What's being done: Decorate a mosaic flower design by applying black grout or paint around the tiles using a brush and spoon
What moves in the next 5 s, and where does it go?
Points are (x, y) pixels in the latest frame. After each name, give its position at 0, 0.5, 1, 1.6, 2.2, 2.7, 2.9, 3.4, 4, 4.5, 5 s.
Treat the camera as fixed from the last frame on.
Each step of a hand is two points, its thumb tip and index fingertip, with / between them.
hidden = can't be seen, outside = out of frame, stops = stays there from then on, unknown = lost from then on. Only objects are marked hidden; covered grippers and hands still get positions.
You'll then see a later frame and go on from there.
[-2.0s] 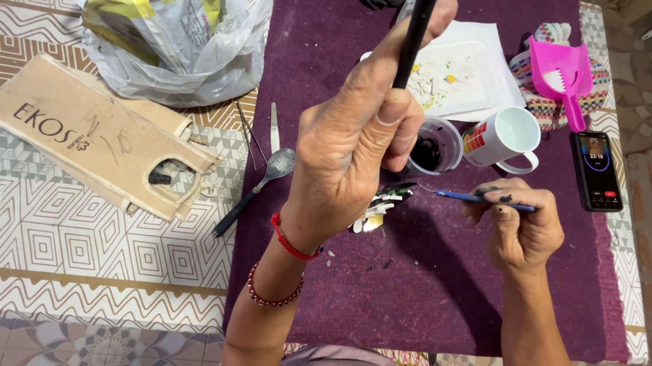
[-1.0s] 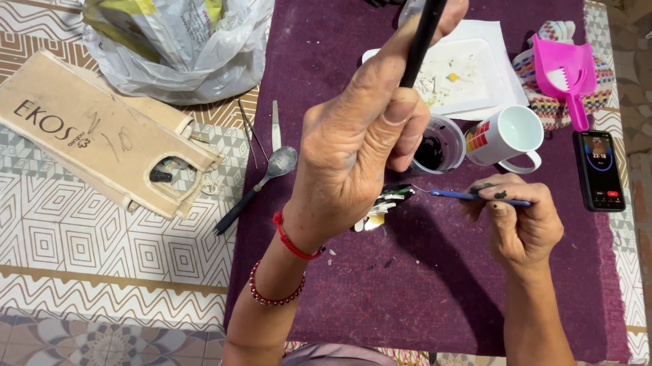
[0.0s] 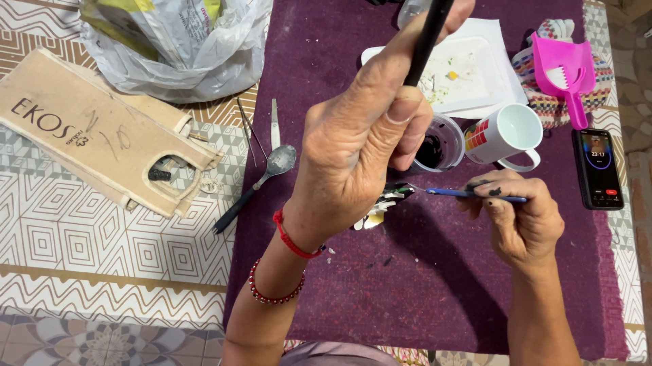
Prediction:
mosaic flower on a black rod: (384, 200) (387, 200) (390, 200) (415, 202) (419, 206) (411, 207) (408, 205) (400, 204) (398, 201) (388, 201) (380, 201)
spoon with a bright blue handle: (449, 192) (457, 190) (486, 176) (440, 151) (436, 152) (477, 142) (485, 144) (483, 150) (485, 151) (443, 202) (438, 202)
left hand: (413, 100)/(419, 20) (414, 100)/(421, 16) (399, 93)/(398, 55) (405, 94)/(408, 65) (354, 81)/(377, 73) (306, 73)/(343, 78) (296, 68)/(332, 77) (294, 66)/(326, 71) (297, 64)/(327, 69) (282, 54)/(319, 58) (277, 56)/(316, 60)
right hand: (497, 203)/(489, 192) (500, 199)/(495, 190) (543, 174)/(532, 172) (451, 144)/(449, 139) (446, 139)/(445, 143) (530, 133)/(514, 137) (537, 146)/(519, 144) (522, 157)/(518, 154) (523, 156)/(520, 156) (485, 212)/(479, 206) (479, 215)/(474, 209)

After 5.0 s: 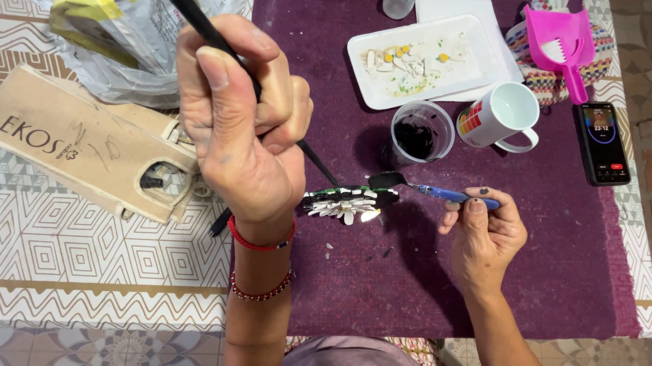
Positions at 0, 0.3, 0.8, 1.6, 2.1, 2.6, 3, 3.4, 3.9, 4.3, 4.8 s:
spoon with a bright blue handle: (432, 191) (432, 193) (432, 193) (432, 192) (433, 190) (437, 190) (438, 190) (437, 191) (445, 184) (435, 187) (434, 188)
right hand: (474, 202)/(469, 196) (473, 203)/(470, 198) (472, 202)/(472, 197) (474, 202)/(474, 196) (474, 201)/(475, 194) (477, 200)/(478, 194) (479, 200)/(480, 193) (478, 200)/(479, 195) (484, 194)/(483, 190) (475, 194)/(475, 188) (475, 196)/(476, 190)

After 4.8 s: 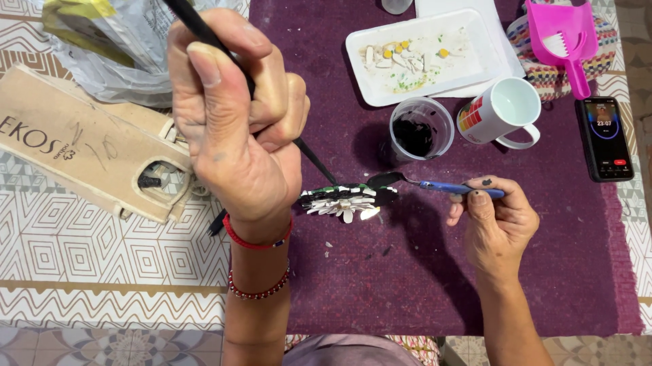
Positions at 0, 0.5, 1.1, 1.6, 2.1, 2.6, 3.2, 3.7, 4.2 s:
mosaic flower on a black rod: (342, 199) (346, 198) (350, 198) (347, 198) (351, 197) (348, 200) (345, 199) (344, 199) (357, 197)
right hand: (476, 194)/(477, 187) (477, 194)/(476, 187) (476, 193)/(475, 185) (474, 190)/(471, 183) (476, 191)/(474, 184) (478, 180)/(476, 174) (467, 183)/(464, 176) (474, 176)/(469, 170) (479, 181)/(473, 175)

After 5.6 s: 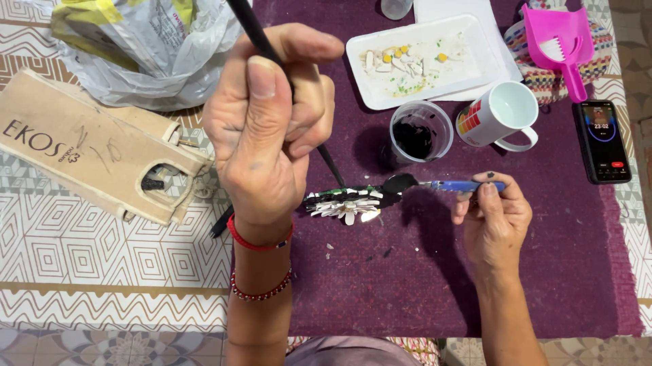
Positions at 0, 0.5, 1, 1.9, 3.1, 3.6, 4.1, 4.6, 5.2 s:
mosaic flower on a black rod: (344, 201) (351, 200) (355, 199) (315, 221) (319, 223) (334, 208) (358, 203) (365, 211) (343, 205)
spoon with a bright blue handle: (443, 185) (434, 179) (425, 176) (447, 141) (419, 143) (456, 137) (466, 147) (471, 155) (484, 209)
left hand: (268, 70)/(329, 45) (266, 71)/(322, 59) (273, 72)/(329, 64) (358, 126)/(412, 64) (366, 98)/(393, 33) (359, 91)/(403, 57) (362, 105)/(386, 77) (362, 89)/(385, 80) (332, 44)/(356, 40)
right hand: (486, 184)/(479, 180) (476, 177)/(467, 173) (468, 173)/(459, 167) (459, 140)/(457, 128) (443, 125)/(440, 119) (512, 128)/(512, 129) (522, 147)/(505, 146) (520, 166)/(517, 165) (527, 225)/(533, 221)

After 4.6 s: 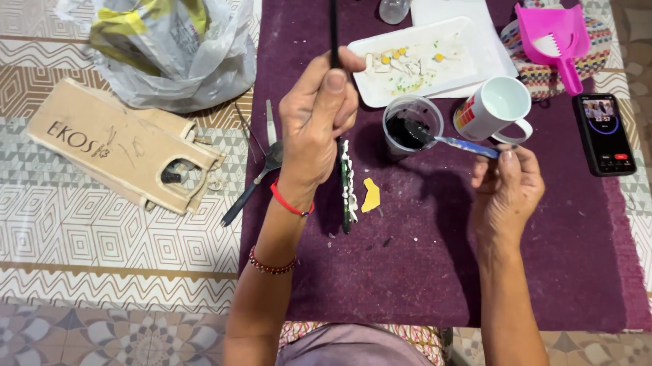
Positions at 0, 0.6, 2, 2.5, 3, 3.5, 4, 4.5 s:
mosaic flower on a black rod: (347, 185) (332, 185) (335, 201) (342, 210) stops
spoon with a bright blue handle: (459, 144) (470, 193) (371, 140) (366, 156) (356, 165) (350, 169) (351, 169) (355, 162)
left hand: (339, 76)/(361, 69) (317, 42)/(339, 38) (360, 49)/(377, 50) (369, 51)/(383, 52) (363, 50)/(377, 52) stops
right hand: (504, 152)/(502, 152) (510, 205)/(516, 202) (414, 103)/(395, 109) (391, 113)/(387, 105) (376, 130)/(366, 114) (370, 134)/(360, 118) (372, 135)/(364, 115) (376, 127)/(367, 108)

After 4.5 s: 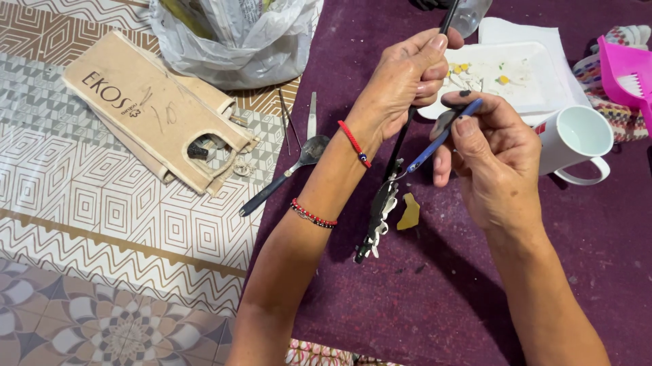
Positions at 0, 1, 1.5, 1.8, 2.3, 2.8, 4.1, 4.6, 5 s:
spoon with a bright blue handle: (420, 160) (428, 151) (434, 152) (432, 156) (429, 156) (433, 155) (514, 103) (475, 143) (470, 141)
right hand: (459, 119)/(448, 98) (471, 112)/(466, 94) (482, 113)/(474, 88) (479, 119)/(476, 94) (479, 120)/(476, 94) (483, 119)/(475, 92) (555, 82)/(572, 75) (475, 126)/(479, 129) (488, 116)/(479, 125)

